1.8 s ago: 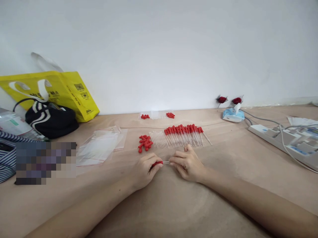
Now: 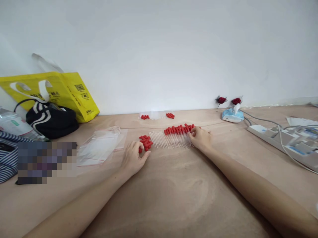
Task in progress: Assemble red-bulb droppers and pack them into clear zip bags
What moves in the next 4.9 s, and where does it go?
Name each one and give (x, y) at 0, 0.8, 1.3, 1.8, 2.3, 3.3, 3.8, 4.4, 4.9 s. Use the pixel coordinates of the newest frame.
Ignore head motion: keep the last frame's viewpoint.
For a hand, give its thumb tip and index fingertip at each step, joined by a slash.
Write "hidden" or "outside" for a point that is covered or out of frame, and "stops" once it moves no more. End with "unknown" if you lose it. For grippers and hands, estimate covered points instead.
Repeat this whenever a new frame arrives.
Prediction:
red rubber bulb: hidden (144, 144) (153, 149) (157, 162) (154, 156) (155, 159) (157, 163) (157, 160) (183, 129)
clear glass dropper tube: hidden hidden (165, 141) (171, 155) (171, 154) (167, 160) (167, 162) (166, 160) (190, 136)
left hand: (147, 151)/(144, 152) (148, 144)/(147, 145) (150, 151)/(152, 150) (158, 165)/(161, 158) (156, 157)/(158, 156) (159, 159)/(160, 162) (161, 164)/(161, 167) (160, 161)/(162, 163) (152, 153)/(152, 142)
right hand: (191, 133)/(191, 133) (167, 143)/(170, 145) (168, 142)/(171, 147) (180, 157)/(183, 156) (174, 154)/(174, 156) (174, 161)/(168, 161) (172, 162)/(169, 165) (169, 164)/(168, 163) (189, 136)/(188, 134)

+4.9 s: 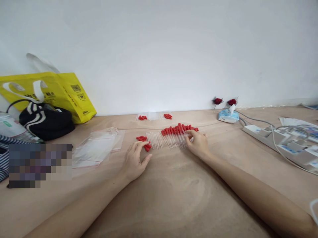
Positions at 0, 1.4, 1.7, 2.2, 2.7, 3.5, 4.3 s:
red rubber bulb: hidden (138, 141) (147, 150) (151, 158) (153, 157) (155, 161) (158, 163)
clear glass dropper tube: hidden hidden (162, 142) (169, 159) (167, 155) (164, 161) (165, 163)
left hand: (149, 154)/(149, 143) (138, 143)/(140, 140) (146, 153)/(150, 149) (153, 159)/(156, 157) (154, 158)/(155, 157) (157, 160)/(158, 163) (159, 163)/(162, 165)
right hand: (186, 136)/(185, 134) (163, 139)/(163, 141) (167, 141)/(169, 141) (171, 161)/(173, 158) (171, 155)/(172, 157) (170, 161)/(170, 166) (168, 162)/(169, 165)

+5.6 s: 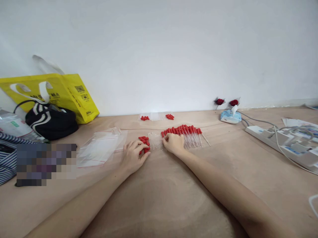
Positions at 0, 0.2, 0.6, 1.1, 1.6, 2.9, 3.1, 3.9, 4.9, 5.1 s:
red rubber bulb: hidden hidden (142, 152) (155, 158) (144, 151) (157, 156) (157, 159) (160, 166) (163, 133) (163, 133)
clear glass dropper tube: hidden hidden hidden (172, 148) (172, 156) (169, 157) (169, 159) (170, 165) hidden hidden
red rubber bulb: hidden hidden hidden (159, 158) (153, 153) (153, 153) (153, 153) (153, 153) (153, 153) (145, 152)
left hand: (149, 152)/(149, 149) (148, 153)/(146, 148) (147, 150)/(143, 153) (152, 159)/(152, 160) (142, 153)/(142, 152) (160, 157)/(161, 158) (159, 158)/(161, 161) (164, 166)/(164, 168) (149, 154)/(146, 152) (147, 153)/(145, 154)
right hand: (164, 139)/(165, 142) (161, 141)/(164, 144) (161, 141)/(164, 142) (174, 149)/(176, 151) (180, 159)/(182, 160) (175, 161)/(172, 161) (175, 162)/(171, 163) (175, 164)/(172, 167) (167, 137)/(168, 136) (166, 137)/(167, 138)

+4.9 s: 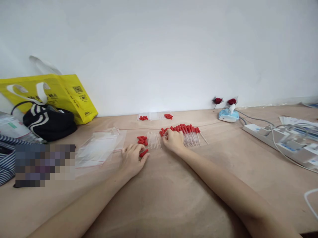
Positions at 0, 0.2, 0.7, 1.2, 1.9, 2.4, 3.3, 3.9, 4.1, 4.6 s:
red rubber bulb: (144, 153) (143, 152) (146, 157) (150, 155) (156, 158) (156, 156) (157, 165) (158, 165) (158, 163) (167, 130)
clear glass dropper tube: hidden hidden hidden (167, 139) (170, 157) (166, 157) (168, 165) (167, 165) (165, 163) (171, 138)
left hand: (147, 153)/(145, 152) (146, 153)/(144, 154) (149, 155)/(149, 153) (151, 155)/(151, 155) (159, 159)/(160, 159) (158, 157)/(160, 158) (161, 165)/(160, 168) (162, 166)/(161, 168) (160, 164)/(161, 165) (145, 149)/(142, 143)
right hand: (165, 137)/(166, 136) (164, 136)/(166, 138) (160, 140)/(161, 141) (170, 142)/(170, 143) (175, 160)/(172, 160) (172, 162)/(169, 162) (174, 164)/(171, 167) (169, 165)/(168, 169) (168, 164)/(167, 165) (172, 139)/(171, 141)

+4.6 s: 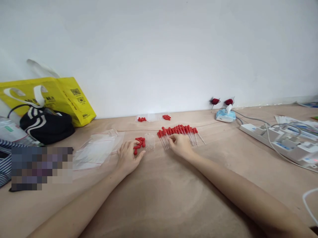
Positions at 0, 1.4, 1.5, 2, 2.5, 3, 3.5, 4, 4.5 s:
red rubber bulb: hidden (133, 146) (132, 147) (152, 159) (154, 159) (154, 156) (153, 156) (152, 159) (155, 167)
clear glass dropper tube: hidden hidden hidden (173, 147) (171, 155) (165, 157) (164, 158) (163, 162) (164, 166)
left hand: (143, 150)/(140, 145) (135, 146)/(137, 145) (136, 146)/(138, 145) (155, 161)/(158, 150) (154, 160)/(156, 159) (154, 158)/(159, 154) (154, 157)/(158, 156) (156, 160)/(158, 161) (159, 168)/(161, 170)
right hand: (170, 140)/(169, 142) (154, 141)/(156, 140) (154, 140)/(156, 141) (178, 150)/(174, 146) (176, 157)/(174, 158) (170, 161)/(168, 162) (169, 161)/(168, 163) (167, 165)/(166, 167) (168, 166)/(168, 170)

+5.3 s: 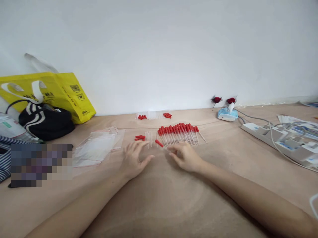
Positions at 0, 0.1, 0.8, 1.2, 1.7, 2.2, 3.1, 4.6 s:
red rubber bulb: (159, 143) (161, 135) (153, 132) stops
clear glass dropper tube: (167, 149) (167, 143) (154, 140) stops
red rubber bulb: (134, 150) (134, 150) (132, 148) (132, 148) (141, 151) (154, 157) (153, 159) (158, 134)
clear glass dropper tube: hidden hidden hidden hidden (157, 135) (168, 155) (165, 160) (162, 141)
left hand: (151, 155)/(149, 145) (143, 151)/(138, 145) (137, 149)/(134, 149) (136, 149)/(134, 149) (143, 152)/(142, 148) (156, 159)/(159, 158) (157, 159)/(159, 162) (137, 146)/(138, 144)
right hand: (171, 155)/(167, 152) (169, 147)/(167, 143) (156, 138)/(158, 139) (157, 139)/(159, 142) (162, 140)/(162, 139) (177, 157)/(173, 157) (171, 164)/(170, 167) (162, 142)/(160, 140)

